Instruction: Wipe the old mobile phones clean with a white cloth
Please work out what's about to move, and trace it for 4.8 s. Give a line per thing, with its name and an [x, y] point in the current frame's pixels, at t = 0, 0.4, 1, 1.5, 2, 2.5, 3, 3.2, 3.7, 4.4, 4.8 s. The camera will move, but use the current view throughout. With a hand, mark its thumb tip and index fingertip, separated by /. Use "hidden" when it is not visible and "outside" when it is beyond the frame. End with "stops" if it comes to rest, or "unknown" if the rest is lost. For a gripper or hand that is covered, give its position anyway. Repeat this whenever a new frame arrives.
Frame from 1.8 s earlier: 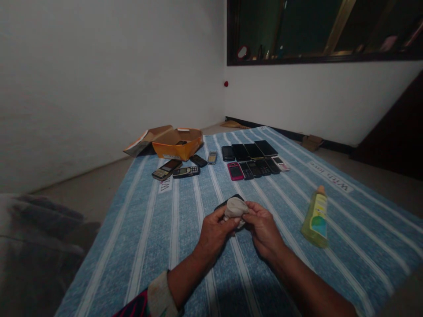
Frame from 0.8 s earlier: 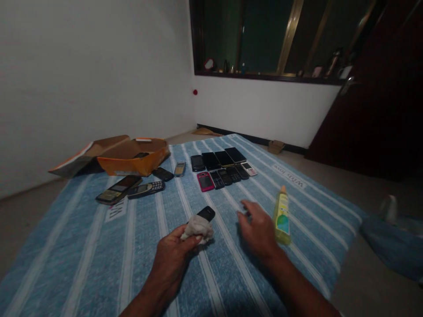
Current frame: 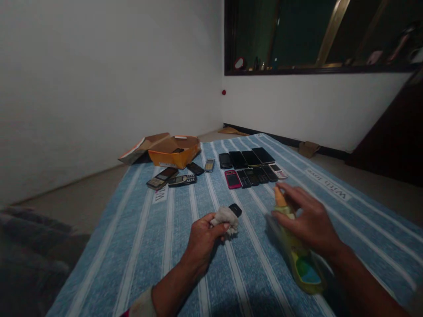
black keypad phone: [233, 211] [231, 211] [231, 212] [232, 212] [231, 212] [229, 211] [228, 214] [228, 217] [221, 225] stops
white cloth: [227, 220] [229, 223] [231, 224] [231, 224] [233, 225] [231, 223] [242, 207] [240, 204] [225, 216] [221, 220] [227, 216]
yellow-green spray bottle: [299, 247] [287, 264] [284, 271] [304, 254] [328, 245] [326, 239] stops
left hand: [230, 225]/[230, 221] [232, 227]/[232, 226] [236, 229]/[235, 225] [236, 230]/[235, 223] [238, 232]/[238, 223] [238, 233]/[239, 226] [231, 222]/[225, 209] [222, 228]/[218, 215] [223, 231]/[219, 227] stops
right hand: [278, 209]/[275, 185] [256, 228]/[243, 206] [257, 230]/[241, 214] [277, 205]/[275, 186] [307, 200]/[310, 191] [236, 232]/[228, 220] [242, 210]/[240, 206] [244, 210]/[238, 208] [230, 221]/[226, 224] [229, 223]/[221, 228] [232, 215]/[225, 213]

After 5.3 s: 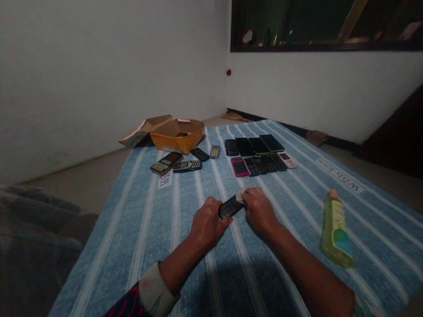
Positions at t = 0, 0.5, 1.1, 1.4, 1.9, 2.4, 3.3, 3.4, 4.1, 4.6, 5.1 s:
black keypad phone: [232, 206] [231, 206] [230, 198] [236, 190] [232, 198] [239, 191] [238, 202] [243, 203] [240, 195] [233, 202] [234, 204]
white cloth: [241, 195] [239, 196] [236, 192] [229, 196] [243, 194] [230, 200] [244, 190] [246, 189] [244, 204] [242, 204] [241, 198]
left hand: [227, 217]/[224, 212] [228, 216]/[225, 211] [230, 206]/[227, 203] [229, 204]/[228, 202] [231, 207]/[227, 202] [230, 207]/[229, 203] [241, 217]/[232, 211] [244, 222]/[237, 216] [234, 200]/[250, 194] [234, 213]/[232, 203] [235, 213]/[229, 205]
right hand: [246, 203]/[236, 204] [246, 201]/[237, 203] [241, 198]/[233, 199] [236, 204]/[226, 202] [250, 196]/[237, 191] [239, 209]/[226, 204] [250, 192]/[239, 187] [252, 192]/[240, 186] [250, 207]/[243, 210] [245, 213]/[236, 205] [249, 206]/[237, 200]

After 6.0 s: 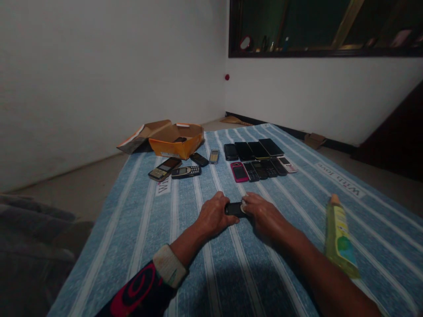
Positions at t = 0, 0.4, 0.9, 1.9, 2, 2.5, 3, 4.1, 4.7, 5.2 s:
left hand: [237, 220]/[230, 211] [237, 220]/[230, 212] [238, 219]/[230, 212] [236, 219]/[230, 212] [236, 218]/[230, 213] [237, 218]/[229, 212] [236, 218]/[230, 212] [235, 217]/[229, 211] [246, 211]/[245, 207] [241, 203]/[242, 203]
right hand: [252, 212]/[241, 214] [248, 213]/[239, 214] [248, 208]/[245, 213] [244, 211]/[241, 215] [247, 213]/[242, 217] [248, 209]/[241, 209] [251, 209]/[244, 213] [247, 211]/[238, 214] [247, 202]/[237, 197] [244, 209]/[234, 195]

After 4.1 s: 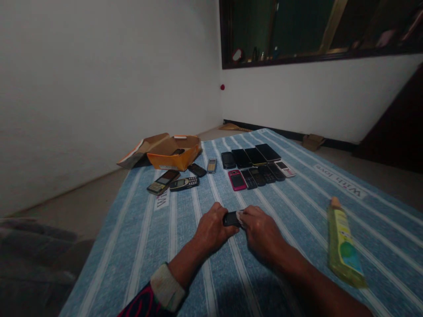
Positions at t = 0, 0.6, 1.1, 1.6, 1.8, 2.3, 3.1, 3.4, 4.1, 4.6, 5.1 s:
black keypad phone: [232, 219] hidden hidden hidden hidden hidden hidden hidden [241, 223] [240, 218] [237, 220]
white cloth: [241, 218] [239, 212] [240, 213] [240, 211] [240, 211] [241, 214] [238, 215] [239, 214] [245, 213] [252, 205] [244, 215]
left hand: [235, 228]/[229, 222] [245, 222]/[244, 217] [239, 213]/[241, 213] [243, 214]/[241, 208] [244, 214]/[243, 208] [245, 220]/[243, 213] [239, 219]/[237, 208] [239, 220]/[238, 207] [244, 218]/[241, 211] [233, 218]/[232, 208] [233, 229]/[233, 221]
right hand: [247, 221]/[237, 224] [245, 212]/[235, 207] [242, 220]/[232, 205] [241, 215]/[237, 212] [244, 215]/[238, 214] [241, 218]/[242, 221] [240, 215]/[238, 209] [240, 216]/[238, 212] [243, 215]/[242, 210] [258, 208]/[253, 213] [252, 219]/[245, 224]

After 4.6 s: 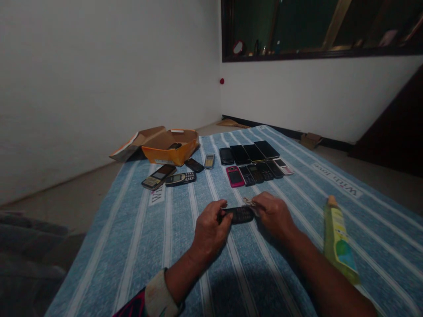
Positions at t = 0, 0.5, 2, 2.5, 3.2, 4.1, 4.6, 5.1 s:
white cloth: [249, 203] [241, 212] [234, 213] [236, 210] [254, 204] [237, 206] [238, 206] [245, 205]
left hand: [230, 215]/[229, 205] [230, 226]/[230, 217] stops
right hand: [256, 205]/[250, 210] [249, 216]/[242, 221] [237, 215]/[237, 221] [239, 214]/[238, 220] [256, 201]/[250, 203] [240, 210]/[239, 215] [240, 210]/[239, 216] [248, 208]/[244, 214]

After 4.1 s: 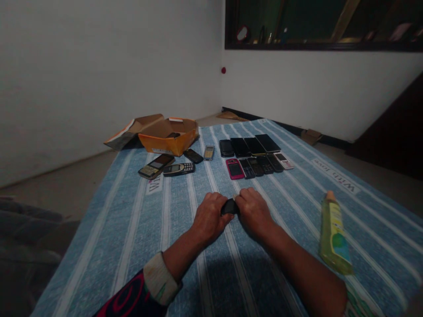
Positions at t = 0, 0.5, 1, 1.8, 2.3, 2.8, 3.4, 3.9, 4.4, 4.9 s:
white cloth: [236, 198] [237, 198] [243, 197] [245, 197] [243, 198] [233, 203] [240, 199] [242, 197] hidden hidden
left hand: [230, 215]/[229, 208] [230, 215]/[229, 209] [230, 215]/[228, 210] [230, 215]/[229, 210] [230, 216]/[229, 209] [223, 216]/[220, 211] [223, 214]/[217, 213] [222, 216]/[215, 212] [224, 216]/[220, 212] [221, 214]/[221, 216]
right hand: [238, 202]/[237, 207] [238, 202]/[238, 208] [246, 201]/[242, 206] [248, 203]/[243, 207] [249, 202]/[244, 205] [236, 206]/[233, 210] [248, 204]/[241, 206] [247, 200]/[241, 202] [248, 197]/[243, 197] [228, 211]/[223, 213]

